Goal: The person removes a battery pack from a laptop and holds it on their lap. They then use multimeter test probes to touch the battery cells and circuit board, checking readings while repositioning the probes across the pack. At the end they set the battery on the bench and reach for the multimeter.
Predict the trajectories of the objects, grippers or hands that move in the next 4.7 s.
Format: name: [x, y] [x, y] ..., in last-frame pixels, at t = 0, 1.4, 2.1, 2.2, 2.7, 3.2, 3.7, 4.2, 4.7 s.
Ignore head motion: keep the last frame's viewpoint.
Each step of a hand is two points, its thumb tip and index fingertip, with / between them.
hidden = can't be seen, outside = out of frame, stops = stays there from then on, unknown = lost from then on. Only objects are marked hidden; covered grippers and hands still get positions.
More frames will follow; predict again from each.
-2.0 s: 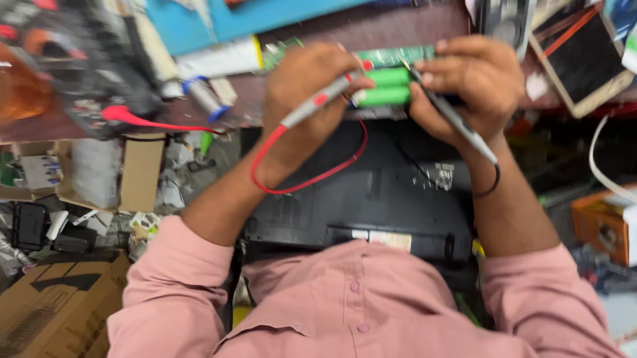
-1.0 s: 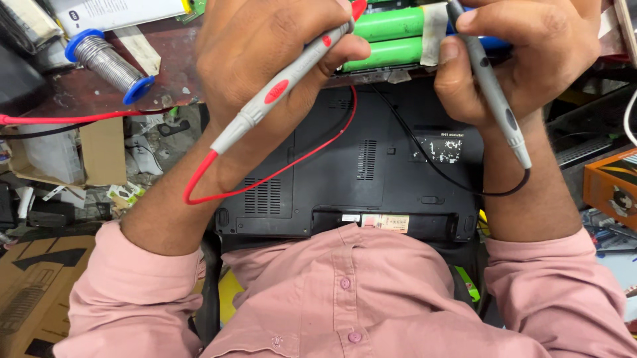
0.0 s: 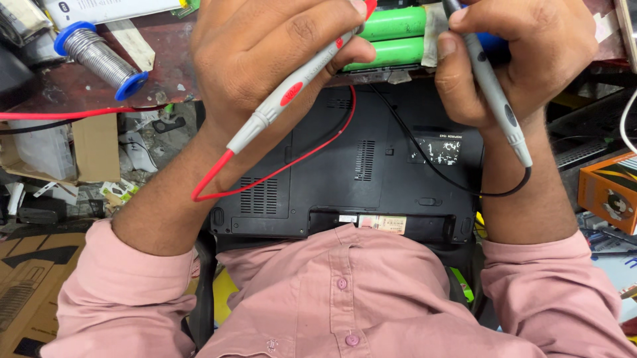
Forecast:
red and grey multimeter probe: [297, 87] [334, 61] [317, 80] [317, 80] [318, 81] [313, 77] [310, 74] stops
black and grey multimeter probe: [492, 87] [475, 70] [466, 76] [465, 76] [466, 81] stops
left hand: [361, 60]/[349, 19] [371, 34]/outside [370, 45]/[361, 10] [369, 45]/[360, 11] [368, 55]/[363, 15] [371, 53]/[360, 12] [374, 48]/[354, 15] stops
right hand: [454, 36]/[463, 26] [431, 16]/[448, 1] [421, 22]/[439, 9] [422, 24]/[436, 11] [421, 24]/[436, 15] [421, 25]/[437, 12] [420, 24]/[436, 14] [428, 26]/[437, 16] [424, 26]/[441, 17]

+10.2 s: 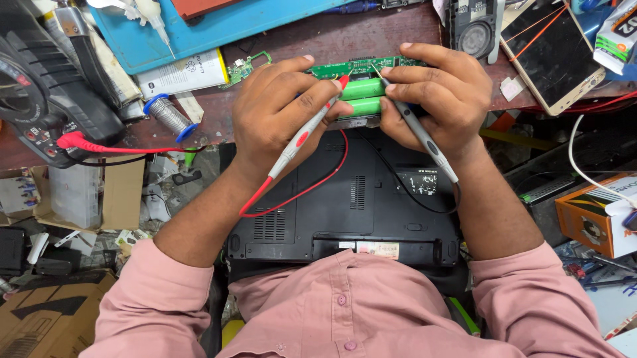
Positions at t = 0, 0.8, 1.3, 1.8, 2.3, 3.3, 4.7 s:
red and grey multimeter probe: [307, 131] [308, 130] [315, 121] [315, 115] [305, 105] [280, 120] hidden
black and grey multimeter probe: [419, 130] [420, 128] [428, 121] [428, 118] [418, 117] [466, 96] hidden
left hand: [348, 106]/[334, 88] [347, 103]/[336, 89] [356, 96]/[340, 79] [353, 93]/[342, 74] [344, 82]/[331, 66] [312, 86]/[299, 68] outside
right hand: [384, 94]/[395, 90] [385, 91]/[395, 85] [391, 82]/[400, 78] [392, 78]/[399, 73] [382, 74]/[391, 72] [450, 31]/[488, 12] [311, 233]/[269, 200]

